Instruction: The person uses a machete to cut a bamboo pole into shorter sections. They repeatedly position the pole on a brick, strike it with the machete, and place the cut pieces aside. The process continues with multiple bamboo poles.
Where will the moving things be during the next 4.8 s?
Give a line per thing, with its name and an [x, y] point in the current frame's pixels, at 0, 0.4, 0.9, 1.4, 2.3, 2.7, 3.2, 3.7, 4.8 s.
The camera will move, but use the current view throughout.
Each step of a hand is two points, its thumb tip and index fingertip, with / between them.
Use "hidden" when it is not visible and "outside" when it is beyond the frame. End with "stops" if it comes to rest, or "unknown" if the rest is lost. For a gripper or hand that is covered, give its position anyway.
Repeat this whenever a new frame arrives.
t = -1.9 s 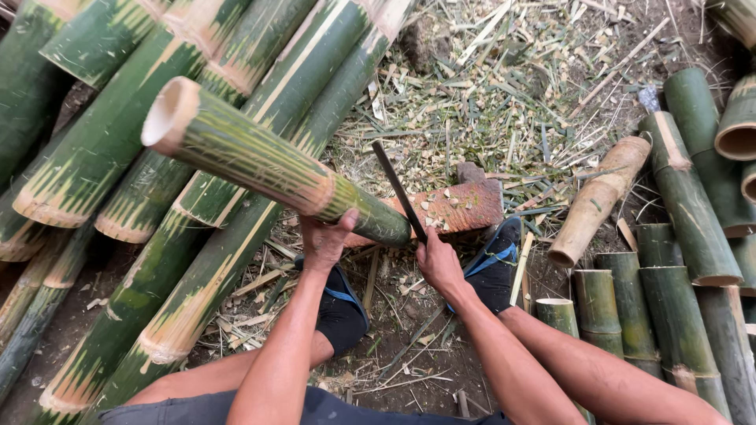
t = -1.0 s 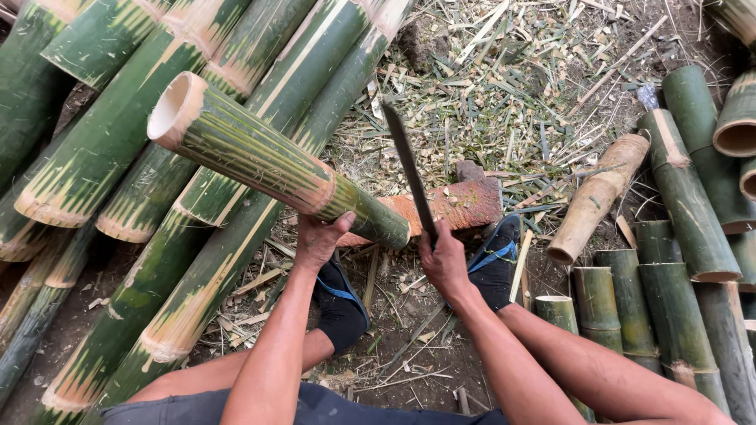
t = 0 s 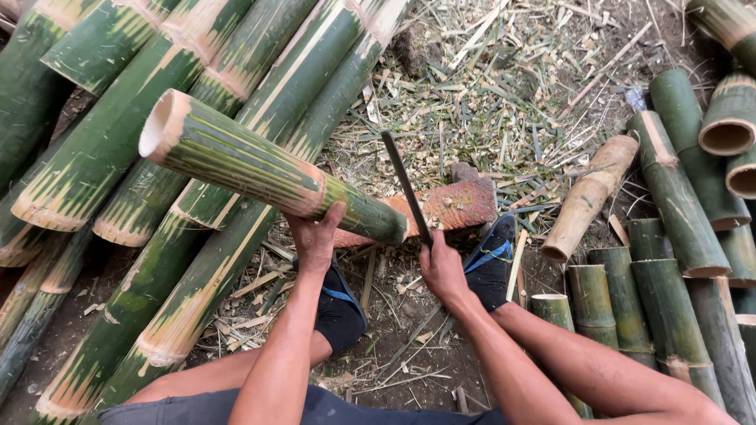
machete with blue handle: [410, 195] [402, 198] [407, 202] [405, 209] [413, 197] [408, 204] [411, 204] [405, 203] [424, 187]
left hand: [338, 209]/[288, 179] [346, 208]/[300, 177] [347, 208]/[308, 181] [346, 212]/[315, 185] [344, 212]/[289, 184] [343, 208]/[281, 180] [341, 216]/[292, 190] [344, 219]/[309, 191] [343, 212]/[285, 194]

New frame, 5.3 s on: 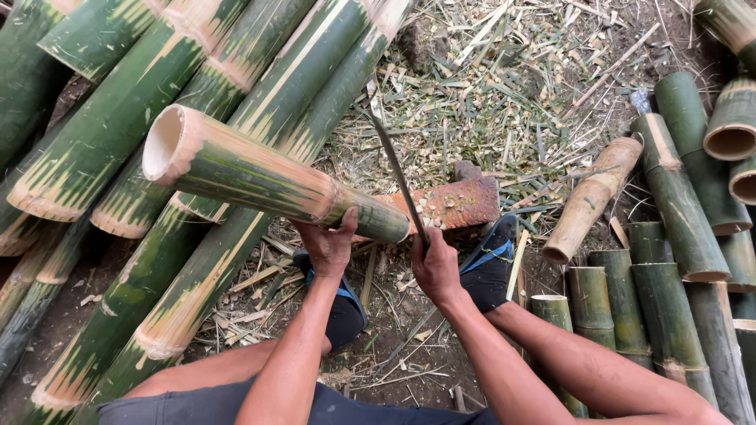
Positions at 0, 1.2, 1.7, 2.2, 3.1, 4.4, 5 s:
machete with blue handle: [405, 192] [410, 207] [409, 207] [425, 181] [409, 198] [409, 200] [409, 189]
left hand: [350, 210]/[288, 193] [355, 212]/[303, 179] [348, 221]/[300, 187] [351, 207]/[308, 186] [346, 213]/[323, 191] [346, 209]/[295, 190] [351, 211]/[310, 190]

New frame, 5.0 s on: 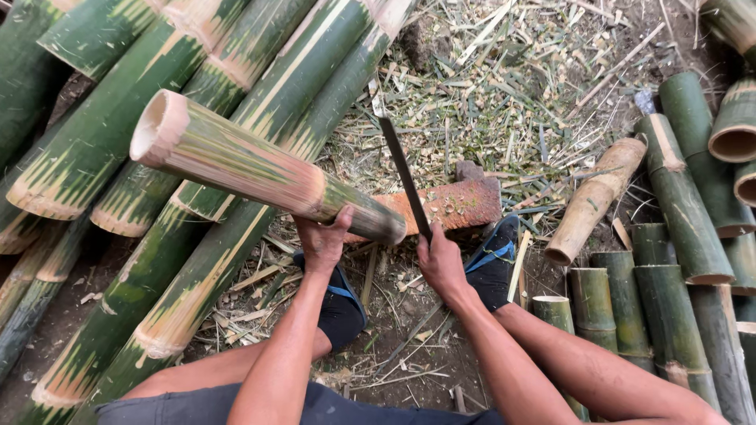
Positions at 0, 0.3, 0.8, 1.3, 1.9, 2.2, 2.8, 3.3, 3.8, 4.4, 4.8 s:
machete with blue handle: [410, 189] [400, 206] [402, 206] [397, 204] [404, 210] [411, 214] [400, 189] [413, 189] [414, 191] [414, 211] [415, 192]
left hand: [351, 211]/[310, 189] [346, 209]/[308, 186] [346, 213]/[315, 193] [344, 214]/[316, 189] [346, 222]/[326, 193] [346, 216]/[318, 188] [360, 211]/[336, 190] [350, 217]/[337, 200] [350, 220]/[334, 197] [341, 212]/[303, 188] [350, 216]/[315, 195]
right hand: [426, 241]/[430, 241] [416, 242]/[422, 236] [419, 245]/[426, 237] [418, 247]/[425, 238] [419, 247]/[426, 241] [419, 256]/[428, 251] [417, 233]/[425, 230] [425, 234]/[434, 223] [427, 235]/[436, 232] [423, 253]/[432, 248] [423, 241]/[426, 241]

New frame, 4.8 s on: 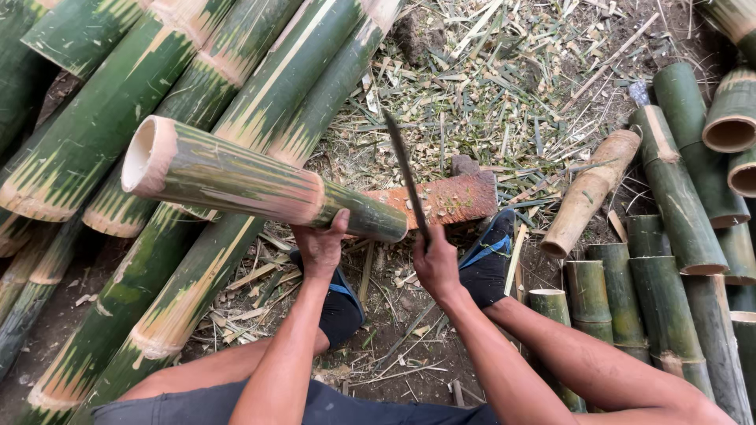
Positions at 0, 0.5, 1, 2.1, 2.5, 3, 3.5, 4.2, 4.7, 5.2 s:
striped green and tan bamboo section: [265, 189] [267, 183] [271, 184] [266, 189] [263, 195] [271, 192] [266, 193] [268, 193] [268, 182] [281, 173]
machete with blue handle: [411, 189] [404, 193] [404, 189] [415, 174] [414, 177] [406, 179] [412, 175] [404, 197] [416, 183] [409, 177]
left hand: [346, 214]/[310, 193] [348, 210]/[324, 194] [349, 217]/[332, 198] [347, 214]/[309, 193] [344, 215]/[304, 194] [354, 218]/[317, 196] [347, 218]/[330, 201] [347, 216]/[319, 198] [338, 204]/[296, 181] [357, 204]/[310, 176]
right hand: [419, 237]/[423, 238] [418, 239]/[423, 235] [420, 237]/[427, 230] [424, 234]/[431, 229] [424, 230]/[433, 226] [420, 229]/[426, 230] [424, 230]/[430, 226] [419, 243]/[425, 238] [426, 234]/[435, 232] [424, 224]/[433, 215]

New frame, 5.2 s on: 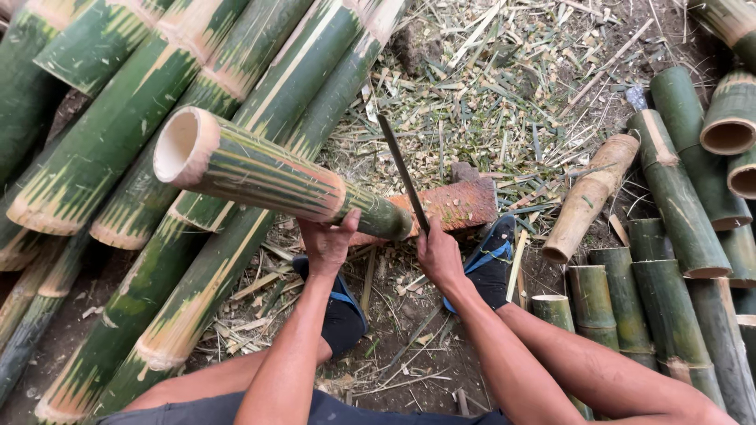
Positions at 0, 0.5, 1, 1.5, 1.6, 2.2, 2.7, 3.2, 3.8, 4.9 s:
striped green and tan bamboo section: [282, 184] [276, 191] [278, 191] [268, 191] [269, 193] [274, 188] [271, 190] [271, 189] [270, 196] [503, 190]
machete with blue handle: [409, 185] [415, 184] [415, 192] [412, 215] [414, 210] [405, 190] [417, 182] [402, 194] [410, 189] [428, 250]
left hand: [357, 213]/[311, 186] [344, 217]/[311, 195] [348, 222]/[331, 201] [334, 217]/[301, 191] [339, 217]/[297, 192] [349, 214]/[301, 191] [345, 220]/[307, 197] [342, 224]/[326, 203] [334, 229]/[318, 206] [495, 231]/[487, 197]
right hand: [425, 232]/[433, 222] [426, 233]/[433, 232] [429, 239]/[436, 234] [422, 256]/[431, 253] [425, 253]/[433, 249] [419, 236]/[426, 232] [427, 232]/[435, 230] [421, 242]/[426, 234] [424, 243]/[429, 242] [487, 292]/[479, 267]

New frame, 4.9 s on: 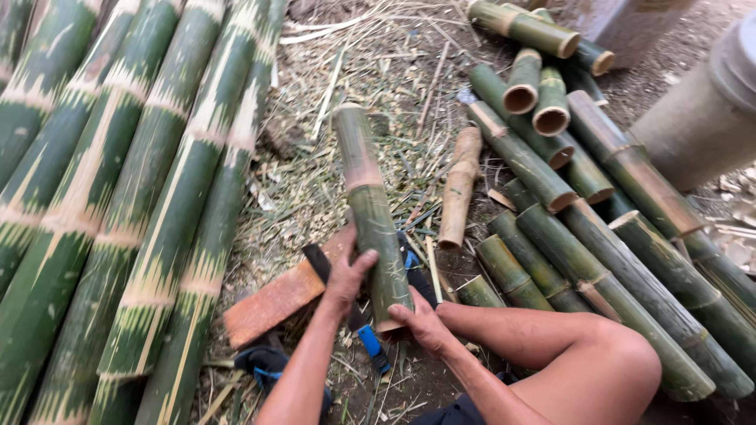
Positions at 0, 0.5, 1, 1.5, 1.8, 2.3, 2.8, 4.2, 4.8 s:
striped green and tan bamboo section: [372, 218] [522, 177] [590, 109] [623, 100] stops
machete with blue handle: [343, 301] [343, 301] [343, 301] [343, 301] [343, 301] [343, 301] [343, 301] [268, 285] [307, 265]
plain green bamboo section: [521, 156] [521, 156] [521, 156] [520, 155] [512, 150] [481, 217] [282, 243] [211, 289] [204, 289]
left hand: [374, 254]/[365, 229] [460, 264]/[456, 246] [465, 260]/[457, 245] [451, 271]/[446, 258] [451, 276]/[445, 258] [462, 233]/[450, 205] [307, 250]/[259, 231] [184, 294]/[117, 281] [174, 287]/[103, 289]
right hand: [392, 308]/[391, 288] [506, 252]/[501, 247] [606, 193]/[632, 189] [530, 208]/[573, 196] [511, 200]/[545, 187] [441, 234]/[481, 197] [371, 284]/[381, 266] [325, 336]/[337, 336] [325, 294]/[339, 310]

